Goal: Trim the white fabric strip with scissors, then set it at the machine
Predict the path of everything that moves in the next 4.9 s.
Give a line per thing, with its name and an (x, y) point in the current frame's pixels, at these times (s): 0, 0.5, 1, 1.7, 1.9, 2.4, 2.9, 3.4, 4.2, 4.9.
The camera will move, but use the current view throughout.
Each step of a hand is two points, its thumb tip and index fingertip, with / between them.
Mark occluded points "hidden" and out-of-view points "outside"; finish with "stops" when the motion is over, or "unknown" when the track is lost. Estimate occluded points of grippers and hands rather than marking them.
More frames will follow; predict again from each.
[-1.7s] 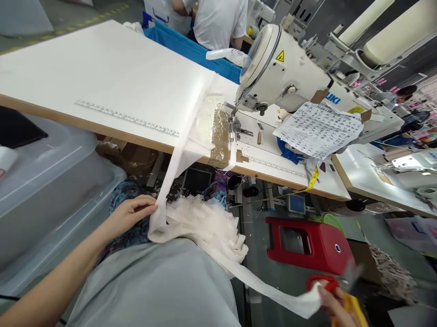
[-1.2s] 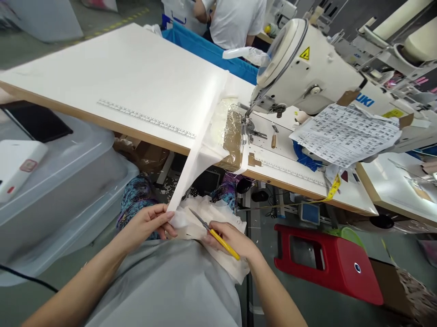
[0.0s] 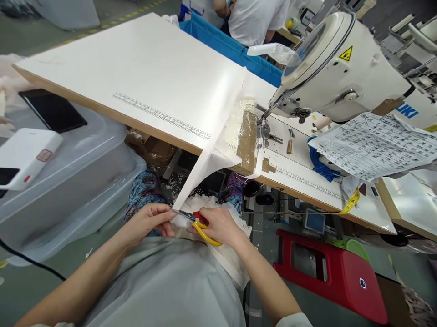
red and yellow scissors: (199, 223) (210, 235) (218, 226) (216, 228) (212, 229) (209, 228) (206, 226) (202, 216) (244, 228) (281, 267)
white fabric strip: (212, 156) (220, 147) (163, 145) (153, 136) (152, 137) (152, 136) (151, 136) (151, 138) (154, 148) (220, 179)
white fabric strip: hidden hidden (211, 68) (211, 68) (211, 68) (211, 68) (211, 68) (211, 68) (211, 68) (207, 92)
left hand: (180, 214)/(175, 224) (192, 174)/(191, 168) (151, 200)/(152, 201) (194, 209)/(191, 215) (191, 207)/(186, 216) (189, 207)/(183, 218) (190, 211)/(182, 220) (190, 207)/(186, 211) (150, 168)/(153, 166) (230, 153)/(218, 156)
right hand: (187, 231)/(205, 226) (200, 236)/(216, 239) (204, 230)/(218, 234) (201, 237)/(217, 236) (198, 238)/(216, 236) (195, 233)/(217, 232) (192, 232)/(213, 230) (188, 220)/(195, 220) (224, 224)/(228, 228) unknown

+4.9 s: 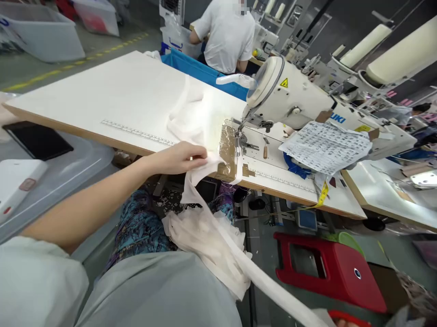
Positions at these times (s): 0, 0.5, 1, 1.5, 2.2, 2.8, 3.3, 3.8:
red and yellow scissors: (269, 262) (292, 282) (204, 212) (200, 210) (195, 209) (196, 208) (197, 217) (207, 215)
white fabric strip: (201, 186) (188, 211) (184, 214) (181, 212) (178, 211) (178, 211) (178, 215) (177, 214)
white fabric strip: (186, 114) (183, 126) (182, 129) (181, 127) stops
left hand: (208, 162)/(198, 166) (180, 196)/(177, 201) (178, 197)/(173, 208) (176, 196)/(172, 207) (175, 195)/(172, 207) (176, 202)/(174, 206) (169, 217)/(168, 219) (167, 219)/(166, 223)

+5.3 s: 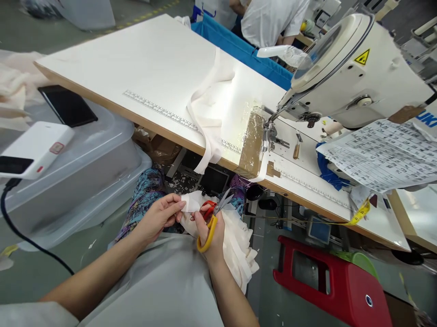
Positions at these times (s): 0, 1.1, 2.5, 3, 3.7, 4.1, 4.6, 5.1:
red and yellow scissors: (212, 216) (234, 207) (250, 228) (241, 231) (250, 240) (242, 236) (231, 232) (229, 232)
white fabric strip: (192, 203) (172, 158) (151, 3) (169, 71) stops
white fabric strip: (203, 107) (203, 107) (203, 107) (199, 125) (200, 230) (213, 217) (208, 212) (205, 213)
right hand: (197, 210)/(201, 211) (207, 208)/(219, 208) (233, 221)/(227, 220) (227, 225)/(221, 228) (234, 238)/(235, 240) (229, 240)/(241, 242) (219, 238)/(238, 240) (214, 237)/(237, 240)

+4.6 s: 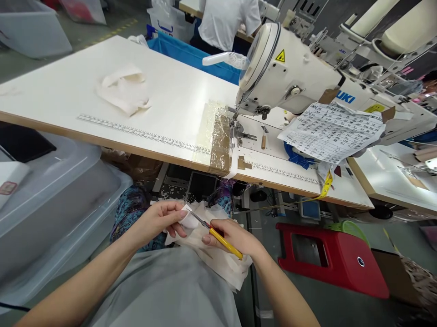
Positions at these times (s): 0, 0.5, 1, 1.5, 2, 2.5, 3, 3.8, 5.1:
red and yellow scissors: (213, 232) (211, 233) (207, 230) (295, 216) (300, 309) (223, 221) (220, 215) (211, 237) (218, 225)
white fabric strip: (190, 218) (187, 219) (186, 222) (219, 210) (205, 232) (201, 225) (193, 224) (185, 224) (191, 225)
left hand: (193, 212)/(185, 222) (188, 210)/(182, 222) (188, 213)/(180, 225) (179, 216)/(168, 221) (152, 193)/(158, 190) (191, 232)/(190, 247) (194, 220)/(191, 230) (190, 216)/(182, 226) (193, 221)/(190, 226)
right hand: (201, 241)/(221, 238) (196, 241)/(220, 238) (195, 235)/(216, 235) (266, 209)/(267, 213) (284, 298)/(284, 307) (205, 224)/(206, 220) (202, 218)/(208, 219) (198, 245)/(219, 244) (198, 234)/(207, 231)

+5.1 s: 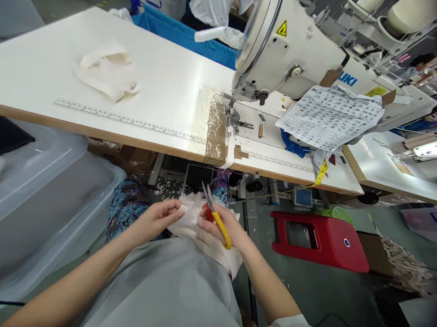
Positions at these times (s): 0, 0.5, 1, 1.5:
red and yellow scissors: (214, 214) (204, 230) (193, 255) (273, 193)
white fabric strip: (188, 216) (188, 217) (185, 220) (200, 235)
left hand: (188, 211)/(187, 216) (176, 215)/(179, 217) (170, 222)/(172, 225) (137, 215)/(133, 203)
right hand: (195, 224)/(204, 221) (196, 229)/(196, 227) (195, 246)/(190, 246) (269, 197)/(275, 196)

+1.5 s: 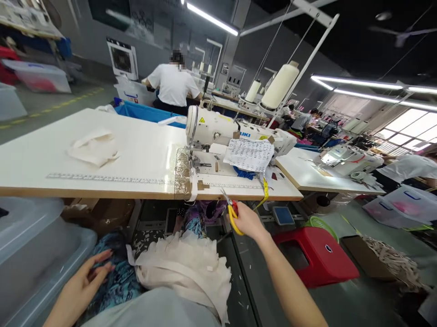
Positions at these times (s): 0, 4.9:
red and yellow scissors: (231, 210) (232, 176)
white fabric strip: (94, 148) (169, 180)
left hand: (113, 260)/(108, 253) (159, 172)/(165, 168)

